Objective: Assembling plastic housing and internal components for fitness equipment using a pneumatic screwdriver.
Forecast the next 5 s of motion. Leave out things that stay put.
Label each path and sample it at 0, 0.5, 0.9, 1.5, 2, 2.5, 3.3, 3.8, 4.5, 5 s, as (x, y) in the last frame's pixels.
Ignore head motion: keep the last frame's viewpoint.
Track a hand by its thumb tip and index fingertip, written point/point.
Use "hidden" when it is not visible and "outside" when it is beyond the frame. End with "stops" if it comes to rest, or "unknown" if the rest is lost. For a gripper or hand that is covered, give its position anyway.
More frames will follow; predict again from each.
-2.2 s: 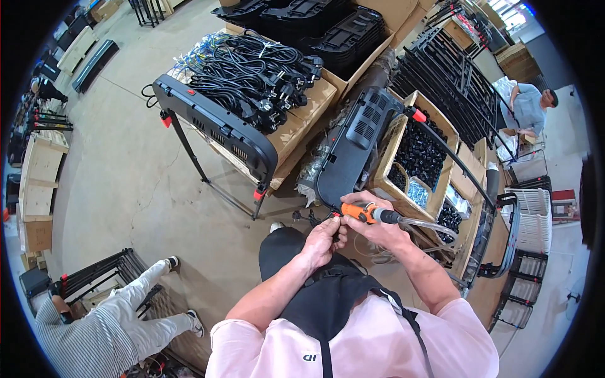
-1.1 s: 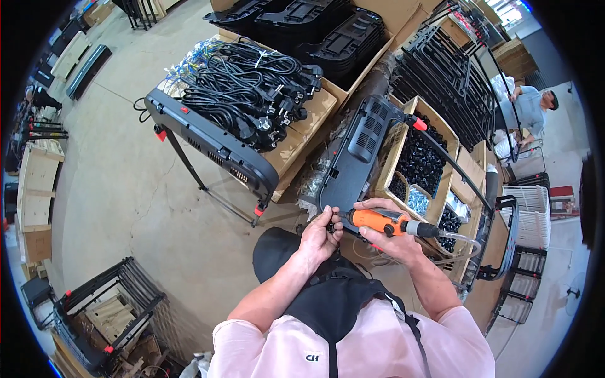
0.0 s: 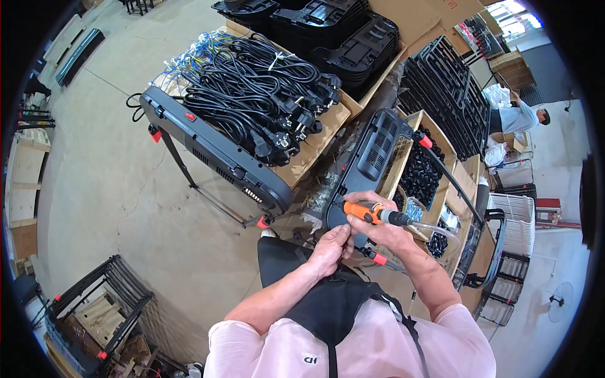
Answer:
orange pneumatic screwdriver: (370, 213) (368, 212) (366, 212) (406, 205) (456, 195) (461, 171) (439, 135) (437, 131) (454, 129) (453, 125)
handful of small black screws: hidden hidden hidden hidden (390, 187) (406, 173) hidden hidden (399, 143) (400, 141)
left hand: (346, 229)/(355, 233) (341, 231)/(350, 230) (341, 233)/(350, 232) (347, 213)/(355, 214) (385, 170)/(392, 175) (402, 156)/(409, 165) (399, 159)/(402, 160) (401, 149)/(404, 152) (395, 129)/(400, 131) (397, 126)/(403, 127)
right hand: (352, 221)/(351, 200) (350, 218)/(350, 199) (349, 218)/(349, 199) (383, 214)/(383, 189) (440, 196)/(444, 177) (449, 166)/(453, 153) (429, 135)/(430, 124) (427, 134)/(427, 123) (443, 129)/(441, 116) (441, 125)/(439, 112)

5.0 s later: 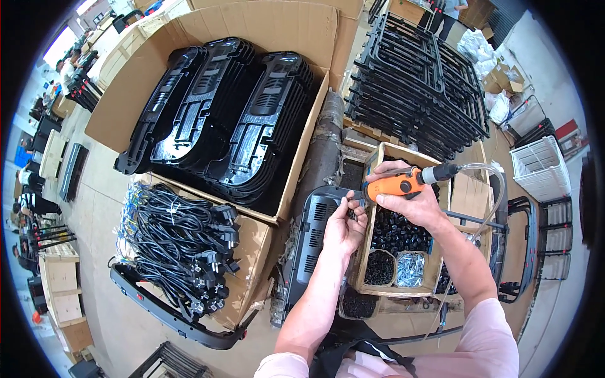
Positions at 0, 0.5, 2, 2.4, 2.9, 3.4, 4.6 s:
orange pneumatic screwdriver: (403, 183) (373, 172) (378, 193) (374, 198) (340, 194) (333, 194) (412, 215)
handful of small black screws: (352, 215) hidden (335, 232) (329, 231) (343, 252) (345, 289) hidden
left hand: (342, 198)/(351, 194) (353, 221)/(366, 219) (323, 217)/(333, 215) (318, 215)/(326, 211) (333, 239)/(345, 237) (339, 276)/(351, 275) (358, 299)/(362, 297)
right hand: (380, 199)/(377, 170) (356, 187)/(354, 162) (354, 216)/(349, 183) (348, 223)/(342, 189) (318, 215)/(317, 187) (313, 215)/(311, 198) (396, 244)/(396, 211)

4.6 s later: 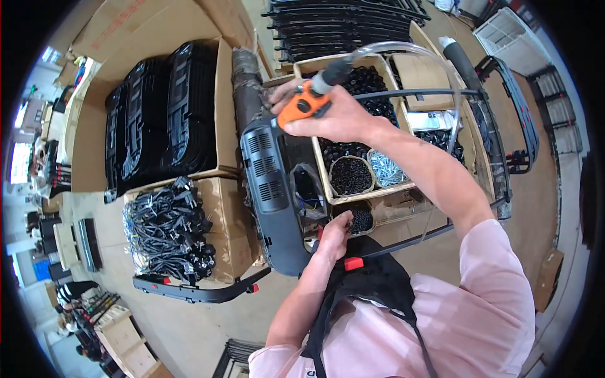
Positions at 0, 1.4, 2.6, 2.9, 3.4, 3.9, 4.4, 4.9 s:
orange pneumatic screwdriver: (305, 101) (385, 123) stops
small black plastic fittings: hidden (350, 184) (352, 200) (348, 204) (338, 212) (315, 218) hidden hidden
small silver bolts: hidden (380, 154) (360, 190) (353, 197) (342, 205) hidden hidden hidden
left hand: (343, 214)/(350, 212) (343, 177)/(349, 175) (348, 202)/(352, 196) (343, 207)/(349, 202) (332, 213)/(341, 211) (310, 222)/(319, 220) (300, 247)/(310, 239) (292, 262)/(306, 262)
right hand: (289, 131)/(277, 104) (380, 160)/(381, 155) (362, 183)/(361, 182) (353, 194)/(352, 191) (341, 198)/(340, 199) (322, 226)/(314, 213) (295, 236)/(285, 226) (276, 243)/(268, 234)

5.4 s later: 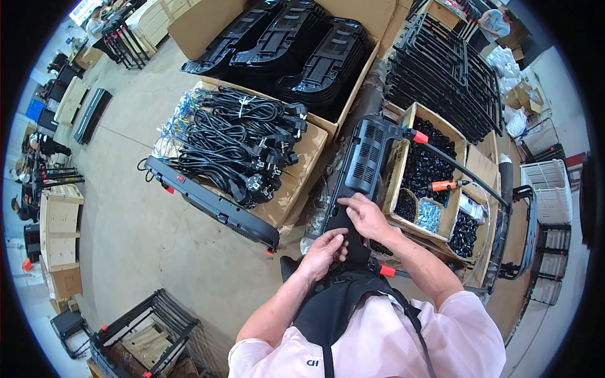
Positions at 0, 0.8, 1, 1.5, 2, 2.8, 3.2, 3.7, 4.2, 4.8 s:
handful of small black screws: hidden hidden hidden hidden hidden hidden hidden (398, 206) (402, 209) (401, 218)
left hand: (342, 235)/(349, 233) (368, 211)/(375, 214) (367, 204)/(375, 209) (363, 195)/(374, 200) (365, 210)/(375, 213) (390, 209)/(395, 213) (398, 196)/(398, 200) (392, 191)/(399, 197) (406, 198)/(409, 203) (408, 204)/(408, 208)
right hand: (351, 210)/(342, 202) (374, 199)/(367, 192) (376, 203)/(371, 197) (367, 159)/(367, 148) (357, 148)/(352, 134) (396, 214)/(392, 205) (394, 214)/(393, 212) (408, 210)/(404, 201) (432, 183)/(433, 185) (425, 182)/(432, 177)

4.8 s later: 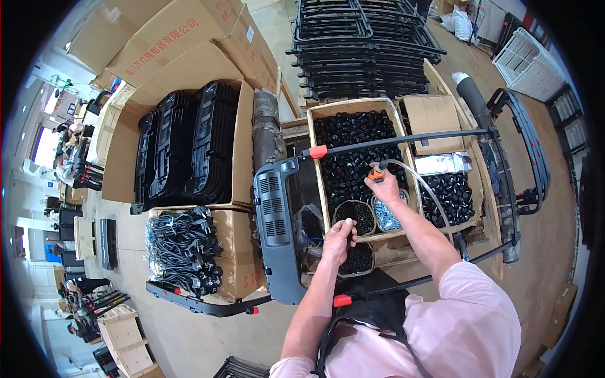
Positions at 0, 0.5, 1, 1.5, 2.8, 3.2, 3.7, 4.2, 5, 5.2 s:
orange pneumatic screwdriver: (378, 173) (369, 189) (294, 221) (278, 212) (226, 186) (229, 185) (245, 207) (245, 203) (229, 204) (228, 204)
handful of small black screws: (350, 236) (328, 231) (303, 225) (299, 219) (293, 228) (291, 221) (283, 214) (289, 217) (291, 241) (291, 247)
left hand: (350, 219)/(355, 221) (321, 217)/(330, 214) (287, 213)/(296, 210) (285, 210)/(294, 203) (278, 215)/(287, 211) (274, 212)/(283, 205) (267, 207)/(273, 202) (275, 209)/(284, 203) (301, 242)/(310, 239) (299, 247)/(307, 244)
right hand: (368, 179)/(375, 167) (361, 191)/(364, 171) (306, 217)/(308, 191) (289, 210)/(293, 183) (245, 190)/(244, 175) (247, 188)/(245, 173) (260, 206)/(260, 182) (259, 203)/(258, 180) (250, 203)/(248, 193) (249, 203)/(245, 188)

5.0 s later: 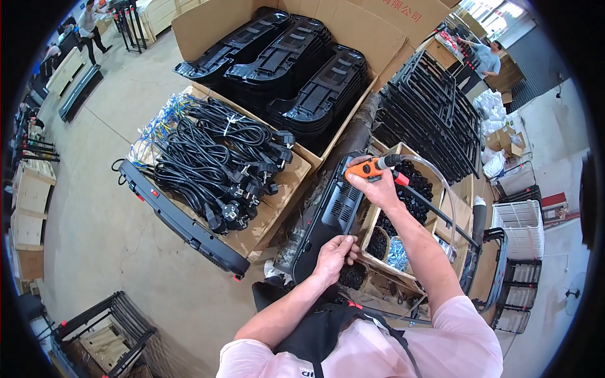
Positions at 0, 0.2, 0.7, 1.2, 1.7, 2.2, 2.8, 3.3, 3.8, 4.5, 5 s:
orange pneumatic screwdriver: (369, 168) (368, 167) (393, 240) (385, 248) (383, 247) (380, 252) (362, 243) (352, 241) (343, 240) (363, 258) (358, 263)
handful of small black screws: (340, 231) (337, 236) (329, 250) (327, 256) (326, 258) (325, 262) (333, 269) hidden hidden (314, 271) (316, 269)
left hand: (351, 238)/(357, 239) (345, 241)/(351, 242) (322, 231)/(332, 233) (319, 238)/(329, 235) (317, 239)/(328, 235) (317, 240)/(329, 238) (323, 253)/(337, 252) (328, 264)/(337, 262) (317, 259)/(327, 257) (305, 255)/(316, 253) (308, 254)/(318, 248)
right hand: (350, 177)/(352, 167) (353, 176)/(355, 161) (375, 244)/(379, 220) (366, 252)/(370, 228) (365, 251)/(370, 227) (359, 258)/(363, 232) (343, 249)/(348, 225) (333, 249)/(336, 226) (326, 250)/(327, 231) (345, 266)/(348, 240) (338, 270)/(343, 243)

